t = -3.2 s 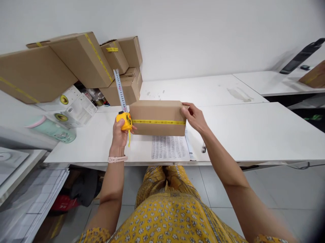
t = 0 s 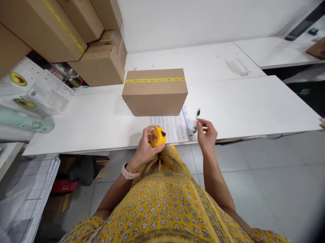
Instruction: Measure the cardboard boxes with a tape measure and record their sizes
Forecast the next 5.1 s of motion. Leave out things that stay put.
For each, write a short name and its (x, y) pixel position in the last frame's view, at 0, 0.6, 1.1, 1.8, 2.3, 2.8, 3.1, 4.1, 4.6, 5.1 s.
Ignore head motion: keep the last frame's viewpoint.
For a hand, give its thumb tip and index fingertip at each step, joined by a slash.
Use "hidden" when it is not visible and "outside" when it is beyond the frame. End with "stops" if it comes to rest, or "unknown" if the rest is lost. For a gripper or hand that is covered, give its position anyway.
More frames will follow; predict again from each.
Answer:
yellow tape measure: (158, 136) (143, 123) stops
black and white pen: (196, 122) (201, 120) (210, 128) (203, 124) (202, 124) (201, 124) (202, 124) (202, 123) stops
left hand: (164, 145)/(155, 127) (169, 139)/(169, 128) (181, 138)/(179, 121) (178, 133)/(180, 131) stops
right hand: (196, 123)/(194, 121) (200, 120)/(198, 116) (218, 124)/(208, 128) (189, 122)/(192, 126) (188, 124)/(192, 128) (187, 124)/(191, 128) (187, 124)/(192, 128) stops

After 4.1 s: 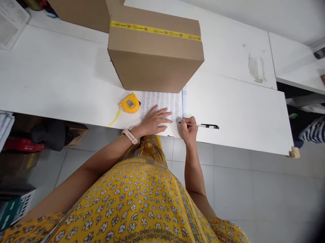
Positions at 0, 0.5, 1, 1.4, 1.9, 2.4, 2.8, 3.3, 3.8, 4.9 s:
right hand: (182, 119)/(185, 125) (183, 119)/(186, 125) (184, 119)/(186, 125) (183, 119)/(186, 125) (183, 119)/(186, 125) (184, 119)/(187, 124) (184, 119)/(186, 125) (185, 119)/(188, 125) (185, 119)/(188, 125) (197, 116)/(194, 106)

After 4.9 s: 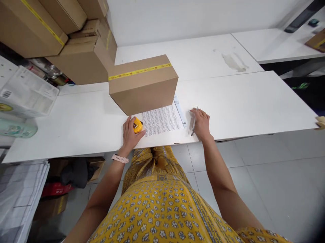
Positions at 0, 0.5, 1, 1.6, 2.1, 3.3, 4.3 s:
cardboard box with yellow tape: (144, 85) (144, 85) (144, 85) (144, 85) (144, 85) (144, 85) (143, 104)
yellow tape measure: (137, 125) (138, 125) (137, 125) (137, 125) (146, 151) (63, 96) (103, 136)
black and white pen: (194, 123) (185, 130) stops
left hand: (143, 130)/(135, 117) (142, 128)/(136, 117) (141, 129)/(136, 118) (141, 128)/(136, 117) (150, 159)/(153, 142) (56, 90)/(66, 86) (98, 140)/(104, 117)
right hand: (195, 118)/(189, 111) (199, 117)/(196, 106) (199, 116)/(196, 108) (200, 115)/(197, 108) (155, 139)/(151, 137) (185, 52)/(190, 61) (184, 107)/(180, 106)

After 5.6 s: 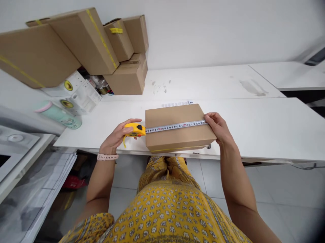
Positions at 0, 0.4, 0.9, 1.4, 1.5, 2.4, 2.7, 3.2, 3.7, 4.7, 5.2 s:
cardboard box with yellow tape: (178, 128) (178, 128) (175, 124) (175, 124) (175, 124) (175, 124) (175, 124) (175, 124) (175, 124) (178, 120) (177, 117)
yellow tape measure: (135, 130) (134, 129) (135, 120) (134, 121) (134, 120) (180, 177) (194, 162) (197, 162) (142, 155) (183, 171) (186, 172)
left hand: (135, 128)/(142, 121) (133, 127)/(142, 119) (135, 116)/(142, 111) (135, 116)/(142, 112) (135, 116)/(142, 112) (186, 186)/(190, 161) (208, 161)/(199, 153) (208, 161)/(201, 154) (146, 159)/(141, 144) (191, 182)/(190, 161) (196, 186)/(193, 165)
right hand: (203, 115)/(206, 118) (203, 116)/(206, 118) (202, 110)/(204, 115) (201, 109)/(205, 115) (200, 109)/(205, 115) (194, 89)/(195, 97) (178, 98)/(182, 103) (179, 96)/(184, 102) (219, 129)/(210, 123) (205, 101)/(197, 100) (202, 102)/(189, 97)

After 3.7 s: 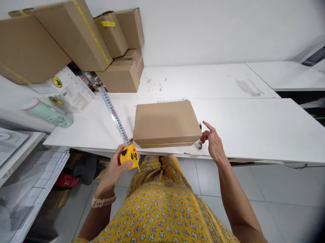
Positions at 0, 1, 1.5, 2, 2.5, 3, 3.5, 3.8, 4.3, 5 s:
cardboard box with yellow tape: (166, 124) (169, 120) (169, 118) (169, 117) (165, 128) (156, 111) (159, 107) stops
yellow tape measure: (129, 157) (168, 174) (172, 175) (168, 175) (129, 152) (130, 134) (159, 176) (164, 169) (141, 120) (138, 101)
black and white pen: (200, 136) (200, 136) (200, 136) (200, 136) (200, 136) (200, 136) (200, 136) (200, 136) (201, 134) (213, 135)
left hand: (132, 161)/(130, 144) (175, 186)/(178, 163) (180, 189)/(181, 167) (171, 194)/(178, 167) (131, 155)/(130, 140) (137, 139)/(130, 127) (161, 186)/(167, 164) (167, 182)/(167, 149) (151, 129)/(147, 110) (174, 140)/(178, 135)
right hand: (209, 131)/(201, 123) (194, 101)/(188, 101) (192, 103)/(179, 97) (191, 102)/(183, 91) (191, 125)/(195, 118) (177, 115)/(178, 112) (233, 125)/(213, 122) (199, 145)/(190, 146) (203, 132)/(208, 130) (209, 132)/(208, 131)

